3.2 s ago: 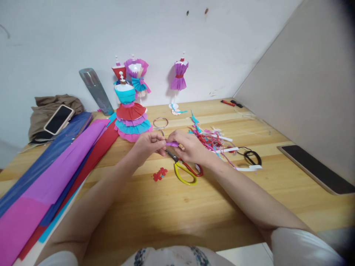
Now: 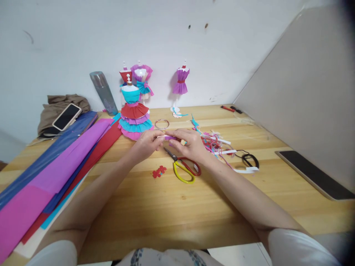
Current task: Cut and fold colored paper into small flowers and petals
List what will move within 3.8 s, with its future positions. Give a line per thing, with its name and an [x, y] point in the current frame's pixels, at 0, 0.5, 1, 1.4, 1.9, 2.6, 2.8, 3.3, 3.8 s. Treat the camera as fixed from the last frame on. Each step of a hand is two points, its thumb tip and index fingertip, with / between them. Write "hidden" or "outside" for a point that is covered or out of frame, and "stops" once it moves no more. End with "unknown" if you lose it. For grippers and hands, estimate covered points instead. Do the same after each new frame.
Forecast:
small folded purple and white paper: [168, 137] [171, 137] [168, 138] [167, 139] [166, 135] [157, 124] [160, 125] [164, 128] [164, 128]
scissors with yellow and red handles: [181, 163] [181, 163] [181, 163] [181, 163] [180, 164] [190, 134] [191, 140] [184, 140] [184, 140]
left hand: [165, 137]/[165, 145] [165, 137]/[170, 141] [169, 140]/[173, 141] [170, 143]/[173, 139] [163, 136]/[160, 144] [160, 130]/[160, 132] [162, 129]/[162, 132] [168, 131]/[165, 135] [166, 133]/[165, 135]
right hand: [169, 139]/[163, 135] [168, 142]/[165, 130] [170, 139]/[172, 141] [170, 141]/[171, 143] [182, 165]/[181, 159] [186, 145]/[181, 131] [181, 149]/[182, 134] [175, 148]/[176, 134] [175, 148]/[176, 136]

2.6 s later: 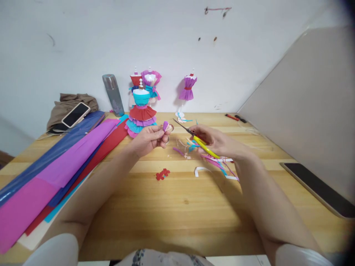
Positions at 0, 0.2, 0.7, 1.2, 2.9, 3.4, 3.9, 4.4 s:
small folded purple and white paper: [166, 126] [168, 127] [172, 130] [171, 131] [174, 134] [178, 140] [178, 143] [176, 148]
scissors with yellow and red handles: [197, 139] [198, 144] [191, 144] [190, 144] [188, 164] stops
left hand: [169, 132]/[168, 135] [170, 132]/[169, 135] [176, 133]/[172, 138] [174, 136]/[171, 138] [170, 134]/[177, 136] [176, 139]/[181, 143] [178, 142]/[182, 150] [181, 145]/[175, 156]
right hand: [192, 148]/[188, 135] [188, 152]/[189, 138] [182, 151]/[183, 138] [181, 151]/[183, 139] [190, 164]/[177, 153] [176, 147]/[174, 136] [178, 140]/[182, 143] [177, 143]/[182, 146]

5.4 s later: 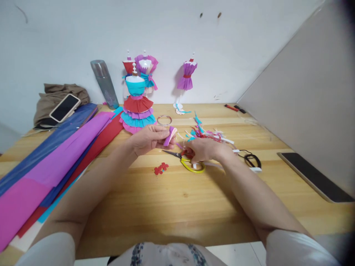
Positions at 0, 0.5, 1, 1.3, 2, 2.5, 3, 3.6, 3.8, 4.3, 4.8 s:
small folded purple and white paper: [170, 136] [163, 123] [157, 119] [156, 118] [157, 119] [158, 121] [160, 122] [162, 123] stops
scissors with yellow and red handles: [186, 159] [182, 153] [194, 124] [174, 135] [170, 140] [171, 139] [172, 138] stops
left hand: [173, 133]/[173, 138] [163, 118]/[166, 120] [154, 115]/[159, 121] [155, 113]/[158, 121] [159, 118]/[161, 124] [159, 119]/[163, 123] [161, 120]/[165, 124] stops
right hand: [195, 162]/[193, 157] [188, 154]/[183, 151] [196, 135]/[195, 119] [170, 150]/[172, 127] [167, 147]/[167, 127] [174, 144]/[168, 127] [173, 142]/[169, 129] [174, 142]/[169, 129] [175, 142]/[170, 130] [175, 142]/[171, 128] [176, 140]/[172, 127]

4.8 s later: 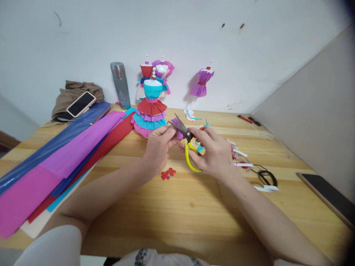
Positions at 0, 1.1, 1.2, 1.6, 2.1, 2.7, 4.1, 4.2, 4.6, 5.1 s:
small folded purple and white paper: [177, 129] [179, 129] [179, 129] [180, 130] [179, 130] [179, 129] [184, 135] [185, 135] [183, 136] [177, 130]
scissors with yellow and red handles: [190, 143] [191, 142] [191, 142] [191, 141] [190, 141] [196, 140] [205, 145] [204, 144] [203, 142] [200, 139]
left hand: [178, 125]/[180, 128] [180, 126]/[182, 131] [180, 126]/[182, 132] [181, 126]/[181, 135] [181, 125]/[181, 134] [181, 124]/[181, 133] [184, 132]/[186, 140] [185, 133]/[188, 141] [185, 131]/[184, 143] [178, 125]/[180, 135]
right hand: [189, 145]/[186, 132] [190, 145]/[186, 131] [191, 145]/[187, 131] [189, 143]/[185, 132] [186, 143]/[183, 133] [189, 141]/[187, 132] [183, 145]/[193, 138] [182, 144]/[193, 139] [182, 143]/[192, 138] [183, 140]/[188, 137]

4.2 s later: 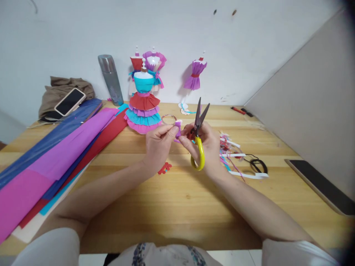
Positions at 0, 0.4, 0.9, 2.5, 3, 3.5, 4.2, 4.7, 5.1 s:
small folded purple and white paper: [177, 129] [176, 130] [170, 124] [161, 113] [162, 113] [163, 113] [182, 134] [175, 131] [175, 131]
scissors with yellow and red handles: [197, 137] [195, 135] [192, 132] [183, 162] stops
left hand: [178, 127]/[181, 134] [178, 125]/[177, 137] [171, 119]/[173, 129] [161, 104]/[164, 113] [161, 108]/[166, 112] [164, 107]/[165, 113] [179, 132]/[178, 131] [174, 124]/[173, 127] [185, 146]/[188, 121]
right hand: [175, 138]/[186, 133] [175, 137]/[185, 132] [177, 134]/[182, 131] [177, 143]/[169, 145] [193, 140]/[189, 142] [186, 143]/[180, 137] [178, 138]/[177, 128] [181, 129]/[182, 134] [182, 131]/[182, 136]

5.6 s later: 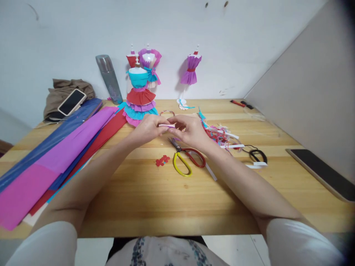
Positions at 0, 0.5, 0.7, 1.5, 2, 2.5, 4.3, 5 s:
small folded purple and white paper: [167, 126] [153, 145] [152, 145] [153, 146] [154, 145] [154, 145] [155, 147] [156, 150]
thin white tape roll: [162, 126] [162, 126] [162, 126] [162, 126] [162, 126] [162, 126] [184, 124] [184, 112]
left hand: [171, 128]/[171, 130] [158, 144]/[152, 145] [156, 145]/[154, 145] [154, 144]/[155, 143] [154, 145]/[152, 145] [154, 145]/[153, 143] [154, 146]/[154, 146] [179, 113]/[179, 110]
right hand: [166, 129]/[165, 125] [155, 143]/[154, 145] [157, 144]/[155, 146] [156, 145]/[155, 144] [156, 145]/[157, 145] [156, 145]/[155, 143] [193, 127]/[192, 129] [195, 124]/[190, 129]

